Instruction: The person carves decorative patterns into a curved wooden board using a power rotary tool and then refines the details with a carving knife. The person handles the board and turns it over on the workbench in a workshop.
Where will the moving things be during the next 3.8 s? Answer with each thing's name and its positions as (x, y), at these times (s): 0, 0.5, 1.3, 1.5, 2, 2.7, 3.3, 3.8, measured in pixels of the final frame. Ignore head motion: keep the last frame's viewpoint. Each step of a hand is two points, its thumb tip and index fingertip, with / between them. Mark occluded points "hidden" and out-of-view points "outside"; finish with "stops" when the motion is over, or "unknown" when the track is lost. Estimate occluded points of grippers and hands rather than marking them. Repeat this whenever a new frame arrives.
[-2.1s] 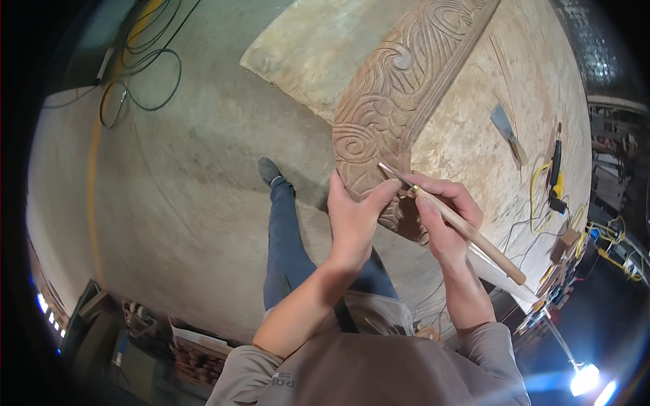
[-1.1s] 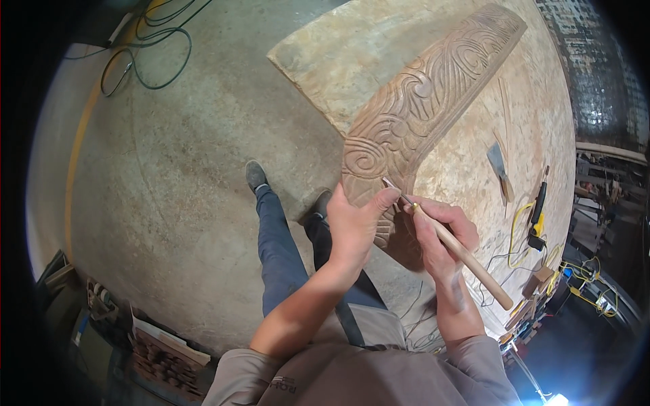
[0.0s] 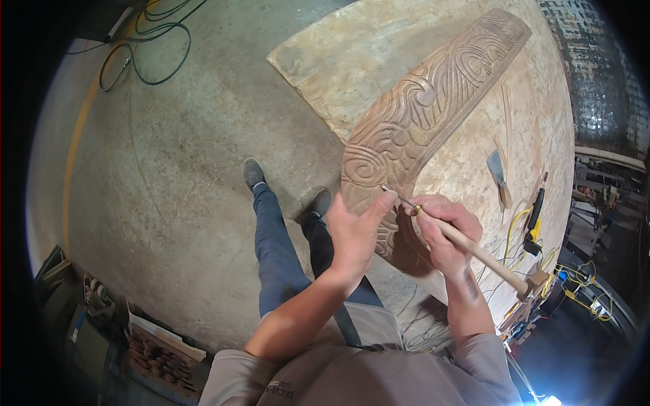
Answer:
carving knife with long wooden handle: (453, 234) (449, 236) (452, 234) (445, 238) (446, 238) (438, 245) (450, 234) (460, 221)
left hand: (392, 193)/(373, 175) (393, 190)/(368, 177) (397, 193)/(364, 182) (396, 194)/(366, 181) (387, 192)/(360, 178) (350, 175)/(349, 166) (394, 191)/(366, 173) (392, 189)/(364, 172)
right hand: (419, 219)/(424, 209) (418, 221)/(422, 212) (420, 216)/(421, 213) (419, 222)/(420, 217) (417, 219)/(417, 213) (393, 216)/(394, 206) (418, 215)/(422, 210) (423, 209)/(422, 203)

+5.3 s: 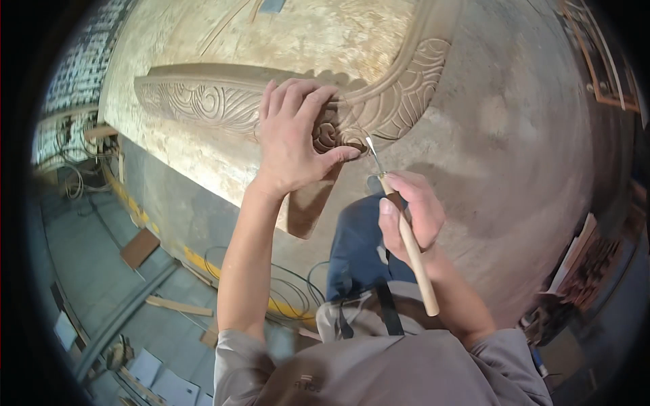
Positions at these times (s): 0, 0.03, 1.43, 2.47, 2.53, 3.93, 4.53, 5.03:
carving knife with long wooden handle: (403, 225) (400, 228) (328, 216) (335, 219) (336, 220) (325, 214) (332, 220) (347, 227)
left hand: (358, 153)/(334, 90) (357, 152)/(334, 89) (354, 155)/(352, 94) (359, 154)/(349, 97) (360, 155)/(348, 97) (354, 152)/(351, 93) (360, 151)/(351, 99) (364, 150)/(351, 99)
right hand: (386, 199)/(390, 176) (383, 200)/(389, 177) (332, 186)/(352, 174) (334, 188)/(350, 171) (338, 188)/(352, 172) (331, 183)/(348, 172) (338, 183)/(348, 173) (353, 184)/(356, 179)

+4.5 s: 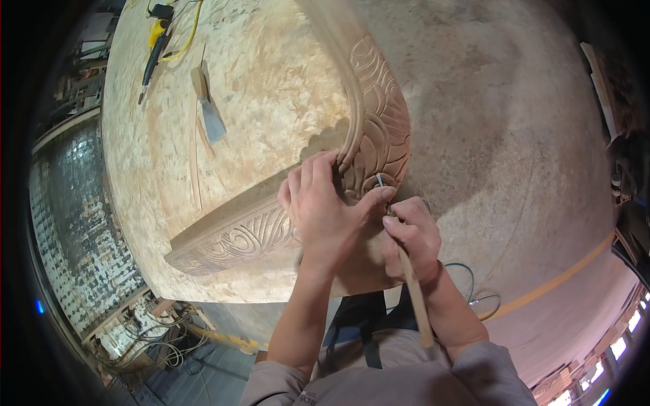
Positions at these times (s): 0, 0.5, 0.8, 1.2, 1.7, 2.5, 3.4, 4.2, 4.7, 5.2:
carving knife with long wooden handle: (405, 262) (421, 258) (424, 259) (408, 270) (439, 232) (412, 261) (451, 287) (493, 206) (529, 187) (472, 88)
left hand: (384, 187)/(340, 154) (385, 184)/(340, 154) (383, 182)/(341, 154) (383, 180)/(340, 153) (378, 184)/(339, 149) (382, 188)/(338, 147) (344, 150)/(328, 146) (366, 190)/(332, 145) (379, 199)/(374, 180) (427, 177)/(422, 178)
right hand: (388, 228)/(388, 217) (399, 220)/(399, 216) (402, 218)/(400, 215) (391, 221)/(390, 217) (416, 208)/(414, 202) (389, 222)/(392, 214) (438, 249)/(443, 237) (449, 179)/(442, 189) (465, 168)/(467, 164) (417, 122)/(410, 113)

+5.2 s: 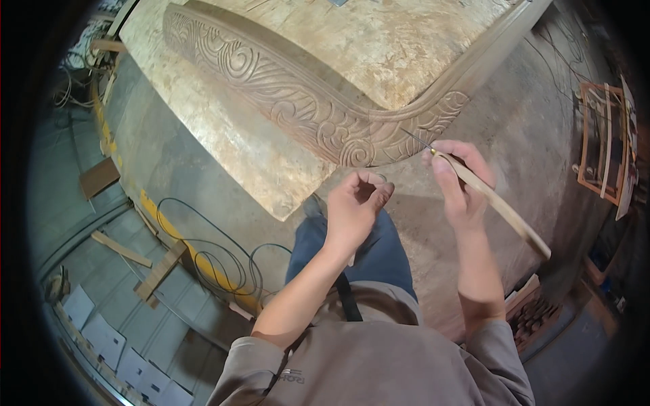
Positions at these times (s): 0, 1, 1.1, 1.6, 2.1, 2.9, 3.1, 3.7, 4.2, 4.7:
carving knife with long wooden handle: (477, 185) (384, 229) (369, 227) (322, 208) (330, 214) (333, 218) (328, 214) (335, 219) (334, 219) (319, 208)
left hand: (385, 185)/(380, 181) (367, 138)/(354, 103) (356, 128)/(360, 100) (353, 164)/(371, 103) (355, 164)/(370, 102) (356, 162)/(368, 105) (356, 164)/(372, 106) (355, 160)/(372, 105) (357, 166)/(368, 108) (353, 162)/(369, 102)
right hand: (434, 157)/(437, 150) (384, 231)/(385, 203) (368, 228)/(368, 199) (320, 207)/(339, 186) (327, 210)/(344, 188) (334, 205)/(348, 184) (326, 208)/(341, 189) (338, 209)/(353, 187) (338, 206)/(347, 185) (323, 199)/(340, 178)

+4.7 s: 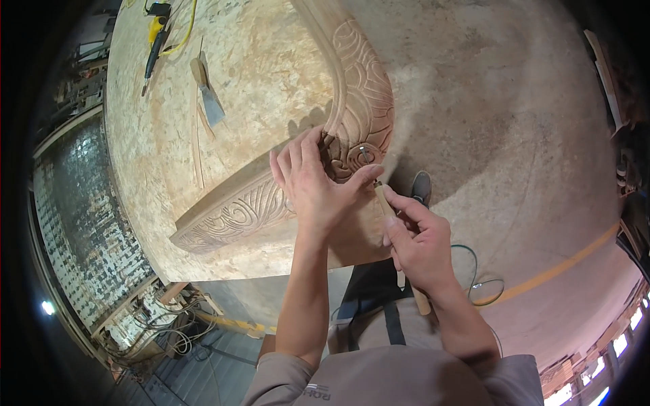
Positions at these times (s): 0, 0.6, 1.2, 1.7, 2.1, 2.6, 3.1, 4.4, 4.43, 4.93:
carving knife with long wooden handle: (396, 226) (406, 226) (396, 222) (406, 225) (408, 224) (398, 226) (398, 226) (436, 226) (436, 224) (490, 84)
left hand: (377, 167)/(323, 127) (379, 164)/(325, 126) (378, 163)/(325, 128) (379, 165)/(324, 127) (381, 163)/(325, 127) (381, 163)/(326, 127) (380, 166)/(325, 127) (369, 184)/(363, 147) (369, 183)/(363, 147) (260, 165)/(252, 161)
right hand: (389, 218)/(383, 189) (396, 214)/(390, 185) (392, 214)/(385, 183) (397, 218)/(390, 190) (400, 216)/(391, 187) (389, 213)/(385, 188) (393, 215)/(385, 187) (432, 223)/(422, 197) (435, 221)/(424, 196) (482, 88)/(465, 77)

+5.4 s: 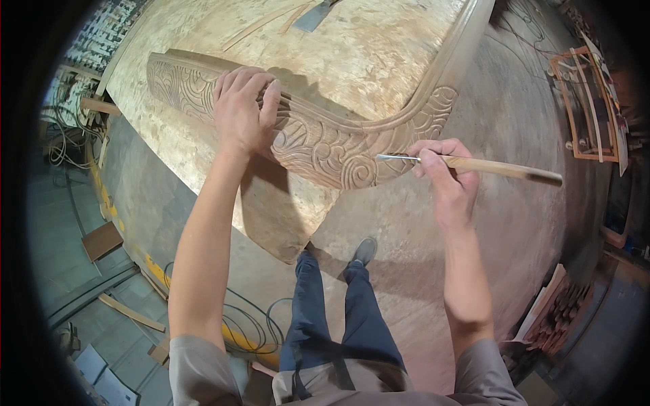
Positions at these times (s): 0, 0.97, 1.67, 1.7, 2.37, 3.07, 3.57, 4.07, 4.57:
carving knife with long wooden handle: (470, 164) (463, 155) (463, 121) (461, 110) (471, 149) (462, 124) (468, 149) (474, 146) (468, 169)
right hand: (421, 154)/(420, 153) (410, 152)/(411, 151) (399, 140)/(403, 141) (397, 136)/(400, 137) (414, 148)/(418, 147) (404, 142)/(406, 142) (404, 152)/(408, 149) (416, 147)/(414, 148) (408, 160)/(410, 160)

